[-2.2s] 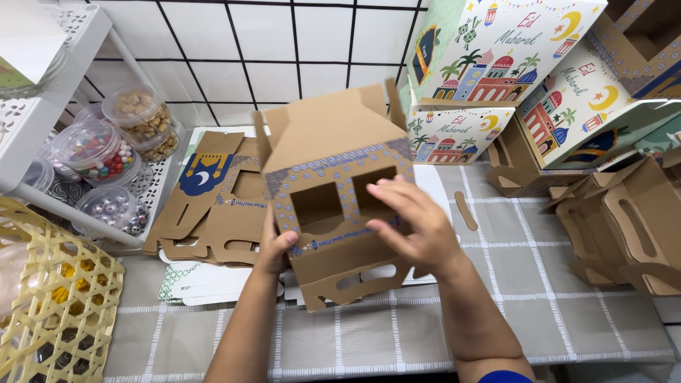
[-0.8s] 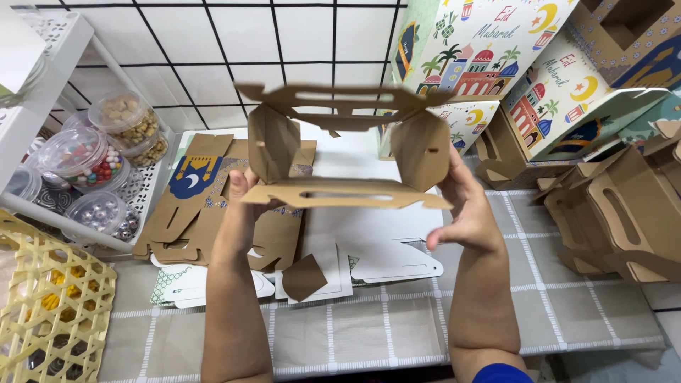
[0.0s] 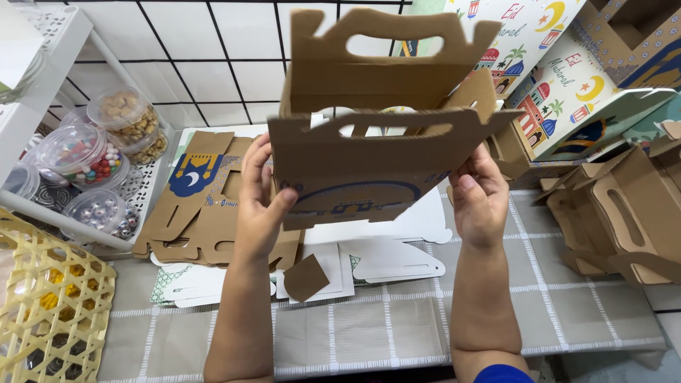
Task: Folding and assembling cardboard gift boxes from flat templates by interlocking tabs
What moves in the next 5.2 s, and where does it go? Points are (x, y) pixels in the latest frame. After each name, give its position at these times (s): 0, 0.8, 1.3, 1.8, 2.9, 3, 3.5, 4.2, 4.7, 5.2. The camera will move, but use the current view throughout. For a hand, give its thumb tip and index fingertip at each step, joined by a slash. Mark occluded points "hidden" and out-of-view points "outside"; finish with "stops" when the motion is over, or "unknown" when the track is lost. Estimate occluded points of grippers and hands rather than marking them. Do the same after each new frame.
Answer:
brown cardboard gift box with blue Eid print: (378, 133) (355, 166) (325, 142) (357, 157) (355, 150) (355, 160) (355, 170) (361, 175) (365, 178) (367, 176)
left hand: (298, 192)/(280, 142) (279, 161)/(286, 144) (218, 158)/(213, 136) (282, 175)/(279, 136) (277, 185)/(256, 132) (257, 223)/(269, 138) (307, 232)/(268, 135) (312, 235)/(283, 139) (319, 225)/(279, 141) (325, 227)/(287, 146)
right hand: (465, 173)/(470, 125) (395, 185)/(395, 157) (442, 177)/(448, 131) (406, 223)/(455, 128) (407, 193)/(451, 139) (406, 196)/(452, 140) (406, 199)/(467, 148) (418, 198)/(432, 180) (441, 198)/(447, 185) (445, 194)/(450, 183)

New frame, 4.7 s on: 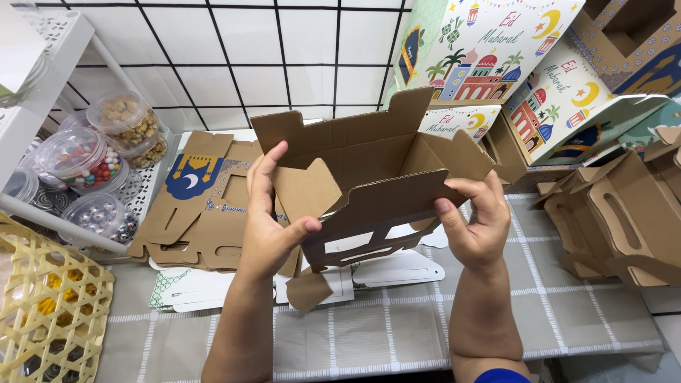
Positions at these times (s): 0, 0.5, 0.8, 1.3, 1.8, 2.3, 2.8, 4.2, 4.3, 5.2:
brown cardboard gift box with blue Eid print: (367, 183) (369, 181) (371, 178) (373, 177) (350, 151) (369, 169) (389, 186) (388, 215) (389, 215) (403, 225)
left hand: (323, 230)/(283, 146) (328, 232)/(290, 151) (334, 234)/(292, 153) (356, 247)/(266, 143) (375, 246)/(266, 184) (385, 264)/(364, 226) (333, 218)/(277, 164) (332, 285)/(331, 196) (332, 282)/(331, 194) (316, 287)/(311, 163)
right hand: (443, 202)/(448, 190) (446, 199)/(451, 187) (446, 195)/(450, 183) (447, 182)/(473, 154) (375, 254)/(404, 170) (414, 226)/(430, 169) (495, 201)/(501, 165) (486, 206)/(459, 172) (487, 204)/(456, 171) (515, 234)/(556, 144)

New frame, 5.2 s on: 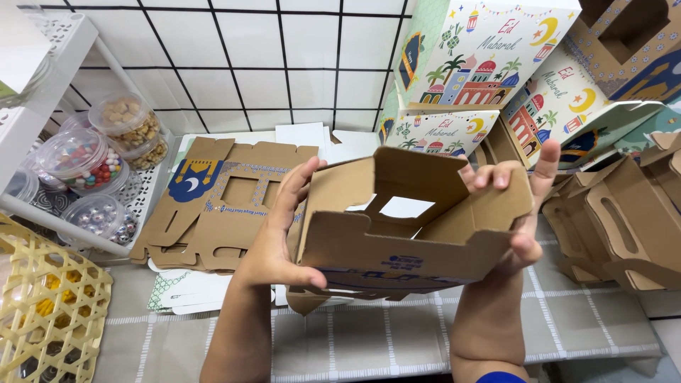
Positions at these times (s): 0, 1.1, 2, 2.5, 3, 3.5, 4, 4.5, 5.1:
brown cardboard gift box with blue Eid print: (404, 226) (395, 234) (396, 238) (400, 220) (412, 218) (395, 203) (395, 206) (392, 204) (391, 219)
left hand: (319, 286)/(313, 164) (322, 280)/(331, 183) (332, 297)/(306, 163) (343, 264)/(299, 152) (334, 287)/(277, 149) (363, 264)/(298, 147) (366, 281)/(361, 196) (366, 267)/(353, 195) (341, 275)/(337, 196)
right hand: (515, 236)/(553, 148) (468, 230)/(505, 158) (464, 208)/(504, 149) (510, 210)/(518, 132) (491, 214)/(512, 141) (465, 202)/(445, 197) (406, 225)/(404, 205) (393, 226)/(390, 210) (483, 200)/(466, 171)

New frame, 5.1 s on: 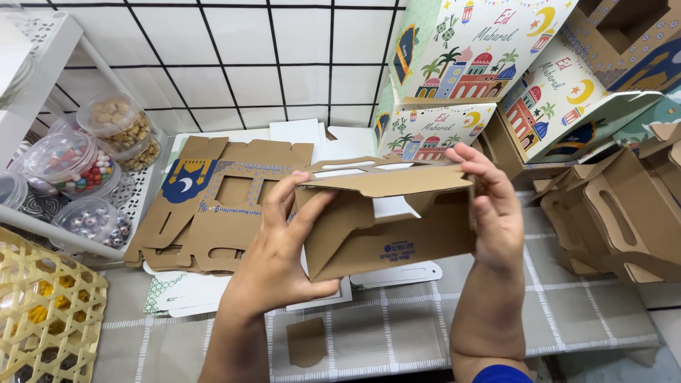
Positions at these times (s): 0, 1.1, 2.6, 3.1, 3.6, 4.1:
brown cardboard gift box with blue Eid print: (388, 218) (385, 210) (354, 179) (337, 164) (349, 180) (371, 178)
left hand: (338, 275)/(332, 195) (334, 262)/(351, 220) (290, 212)/(322, 191) (292, 200)/(241, 142) (335, 226)/(283, 152) (371, 251)/(314, 166)
right hand: (482, 198)/(464, 168) (421, 207)/(452, 166) (442, 231)/(424, 191) (387, 234)/(416, 167) (408, 281)/(400, 172) (376, 224)/(434, 162)

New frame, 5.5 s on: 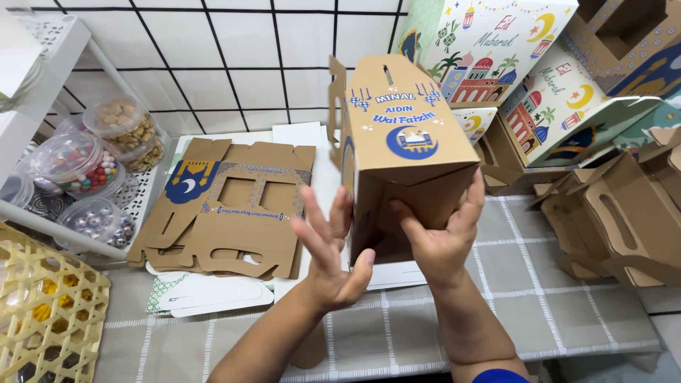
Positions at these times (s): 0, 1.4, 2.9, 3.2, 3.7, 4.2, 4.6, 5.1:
brown cardboard gift box with blue Eid print: (404, 160) (401, 166) (387, 193) (385, 194) (397, 199) (414, 177) (368, 128) (413, 193)
left hand: (368, 253)/(295, 226) (374, 232)/(367, 186) (332, 204)/(334, 163) (332, 207)/(335, 169) (347, 222)/(343, 187) (392, 251)/(333, 161) (379, 235)/(257, 163) (369, 266)/(370, 221)
right hand: (396, 204)/(476, 165) (415, 195)/(483, 153) (398, 222)/(412, 183) (394, 235)/(399, 202) (405, 235)/(407, 205) (378, 247)/(387, 212) (386, 268)/(381, 211) (367, 273)/(359, 246)

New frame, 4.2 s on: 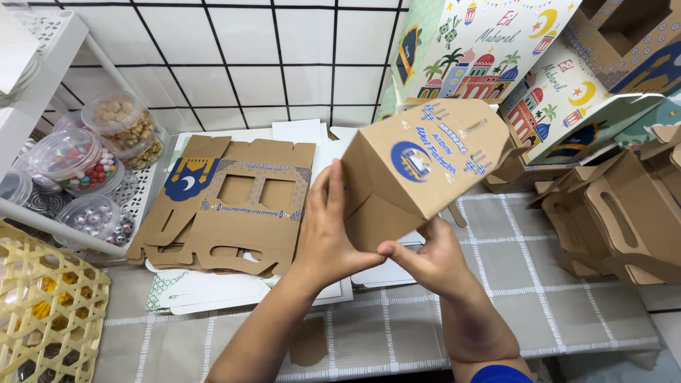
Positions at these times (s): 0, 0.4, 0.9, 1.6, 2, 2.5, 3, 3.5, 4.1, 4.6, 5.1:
brown cardboard gift box with blue Eid print: (415, 176) (368, 126) (414, 192) (376, 153) (369, 142) (380, 138) (347, 152) (336, 177) (367, 193) (378, 205) (385, 217)
left hand: (392, 249)/(333, 159) (380, 234)/(258, 161) (369, 265)/(371, 220) (372, 253)/(341, 192) (352, 209)/(288, 162) (382, 238)/(288, 156) (299, 229)/(213, 135) (332, 233)/(260, 128) (329, 266)/(310, 163) (333, 250)/(333, 184) (340, 260)/(363, 213)
right hand: (379, 246)/(388, 210) (387, 266)/(382, 210) (367, 272)/(360, 244) (361, 257)/(362, 228) (375, 236)/(379, 226) (367, 241)/(372, 230) (359, 235)/(366, 230) (355, 229)/(363, 230) (403, 236)/(392, 231) (387, 225)/(393, 216) (401, 210)/(399, 204)

